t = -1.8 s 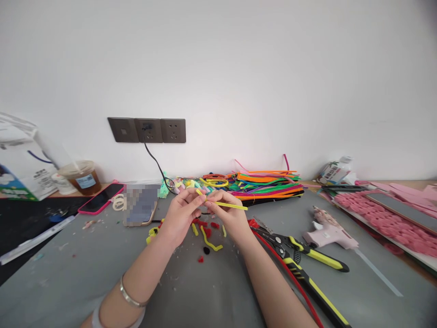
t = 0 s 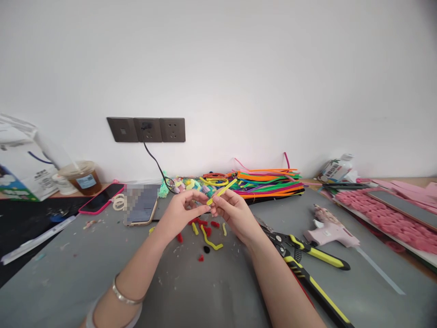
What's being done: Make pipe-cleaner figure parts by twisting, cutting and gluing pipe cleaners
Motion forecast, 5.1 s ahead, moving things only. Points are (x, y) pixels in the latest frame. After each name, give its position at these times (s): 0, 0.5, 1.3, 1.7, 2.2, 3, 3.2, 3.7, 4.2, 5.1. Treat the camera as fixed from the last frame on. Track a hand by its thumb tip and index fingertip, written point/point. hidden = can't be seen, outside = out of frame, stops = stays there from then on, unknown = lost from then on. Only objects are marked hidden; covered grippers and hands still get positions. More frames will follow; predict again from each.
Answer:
yellow pipe cleaner: (217, 194) (220, 193) (216, 201) (213, 196) (212, 200) (212, 214) (209, 218) (206, 214) (208, 201) (209, 210)
left hand: (211, 207)/(207, 202) (211, 201)/(209, 204) (208, 195)/(206, 196) (206, 192)/(204, 192) (208, 196)/(206, 196) (210, 210)/(203, 200) (208, 218)/(201, 208) (207, 212)/(207, 208) (205, 198)/(200, 200) (211, 214)/(197, 204)
right hand: (213, 197)/(214, 202) (215, 196)/(215, 199) (211, 200)/(214, 205) (209, 198)/(210, 199) (212, 202)/(213, 202) (211, 215)/(214, 209) (205, 224)/(201, 210) (203, 216)/(204, 207) (209, 201)/(210, 204) (206, 218)/(203, 211)

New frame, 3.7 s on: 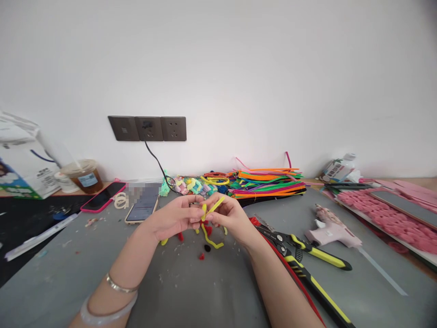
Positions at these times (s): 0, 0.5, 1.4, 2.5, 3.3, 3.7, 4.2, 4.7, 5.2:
yellow pipe cleaner: (207, 213) (209, 200) (210, 209) (216, 195) (210, 197) (210, 197) (213, 209) (213, 196) (208, 196)
left hand: (208, 211)/(207, 206) (205, 197)/(201, 199) (212, 212)/(198, 202) (213, 205)/(208, 208) (210, 194)/(205, 197) (211, 197)/(205, 202) (215, 212)/(198, 208) (215, 202)/(210, 203) (208, 201)/(206, 208)
right hand: (204, 215)/(205, 206) (209, 200)/(211, 203) (207, 216)/(204, 210) (217, 192)/(219, 201) (211, 201)/(210, 208) (210, 201)/(218, 203) (211, 214)/(213, 209) (213, 197)/(214, 202) (208, 196)/(210, 202)

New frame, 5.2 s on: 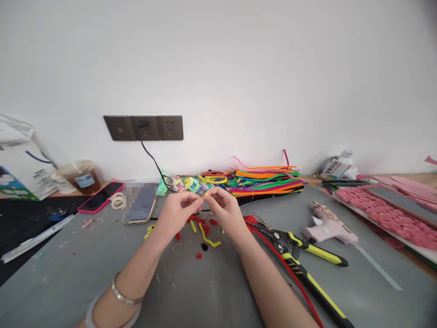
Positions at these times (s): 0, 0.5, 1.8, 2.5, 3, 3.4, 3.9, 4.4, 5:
yellow pipe cleaner: (204, 195) (193, 220) (194, 227) stops
long cream pipe cleaner: (117, 200) (117, 200) hidden (184, 194) (193, 195) stops
left hand: (205, 200)/(203, 206) (193, 216)/(190, 221) unknown
right hand: (204, 195)/(207, 201) (213, 188)/(209, 188) (215, 188)/(212, 199) (193, 206)/(195, 200) (198, 201)/(201, 200) (205, 194)/(207, 198) (210, 190)/(211, 193) (204, 196)/(204, 195) (204, 200)/(211, 208)

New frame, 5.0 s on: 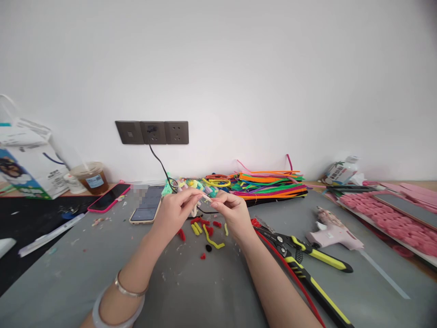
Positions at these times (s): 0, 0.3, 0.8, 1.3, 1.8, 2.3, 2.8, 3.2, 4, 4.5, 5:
long cream pipe cleaner: (201, 198) (200, 196) (206, 201) (208, 204) (205, 200) (219, 212) (241, 243) (240, 239) (235, 225) (229, 215) (232, 219)
black and yellow wire cutters: (297, 254) (297, 254) (297, 254) (297, 254) (297, 254) (297, 254) (296, 256) (297, 257) (334, 254) (354, 254) (397, 287)
red pipe cleaner with coiled end: (255, 224) (255, 224) (255, 224) (255, 224) (255, 224) (255, 224) (255, 224) (253, 235) (249, 230) stops
left hand: (199, 196)/(202, 199) (197, 195)/(200, 197) (205, 203)/(205, 211) (206, 205)/(210, 213) (202, 201)/(206, 209) (216, 210)/(214, 223) (258, 262)/(239, 241) (246, 238)/(239, 234) (247, 233)/(237, 219) (227, 215)/(229, 225) (232, 219)/(231, 233)
right hand: (209, 202)/(216, 210) (213, 198)/(211, 197) (219, 192)/(215, 196) (222, 191)/(221, 198) (221, 193)/(222, 184) (316, 267)/(316, 268) (306, 278)/(303, 282) (306, 284)/(299, 281) (323, 265)/(338, 247) (332, 271)/(344, 294) (351, 292)/outside

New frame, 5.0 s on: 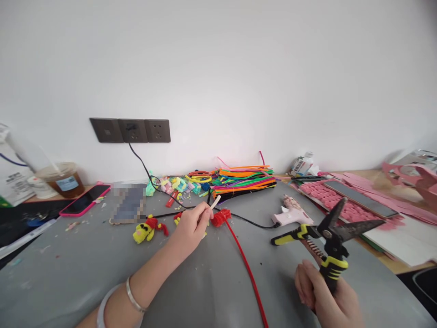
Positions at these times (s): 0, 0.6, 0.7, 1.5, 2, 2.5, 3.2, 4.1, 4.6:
long cream pipe cleaner: (210, 210) (212, 215) (211, 214) (216, 222) (219, 228) (219, 228) (218, 231) (216, 235) (210, 250)
black and yellow wire cutters: (328, 248) (279, 244) (280, 240) (261, 249) (262, 250) (259, 255) stops
left hand: (210, 210)/(209, 222) (216, 210)/(216, 224) (215, 210)/(216, 224) (218, 216)/(223, 229) (224, 222)/(230, 234) (223, 223)/(230, 236) (221, 230)/(228, 238) (224, 229)/(225, 243) (224, 226)/(226, 240)
right hand: (300, 257)/(311, 294) (275, 255)/(269, 223) (278, 251)/(266, 227) (269, 267)/(265, 261) (270, 268)/(264, 261) (266, 271)/(256, 252) (265, 271)/(255, 260) (263, 272)/(254, 264) (265, 271)/(252, 261)

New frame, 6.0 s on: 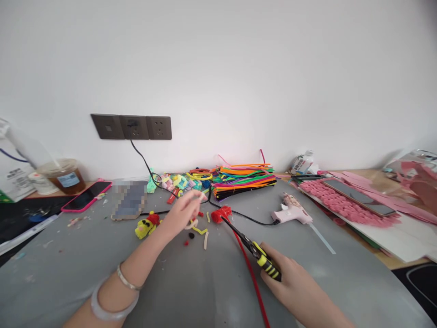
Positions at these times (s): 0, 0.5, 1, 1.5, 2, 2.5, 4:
long cream pipe cleaner: (195, 208) (179, 191) (198, 202) (199, 202) (200, 197) (199, 202) (199, 202)
short cream pipe cleaner piece: (206, 241) (206, 241) (206, 241) (216, 226) (217, 209) (222, 217) (223, 217)
left hand: (202, 200)/(205, 205) (183, 188)/(180, 176) (213, 234)/(195, 235) (209, 229)/(209, 232) (219, 214)/(215, 215) (224, 222)/(218, 228) (224, 223)/(217, 233)
right hand: (264, 269)/(250, 260) (266, 273)/(252, 264) (265, 272)/(250, 261) (266, 270)/(252, 262) (262, 269)/(255, 246) (262, 267)/(252, 248) (264, 268)/(249, 255)

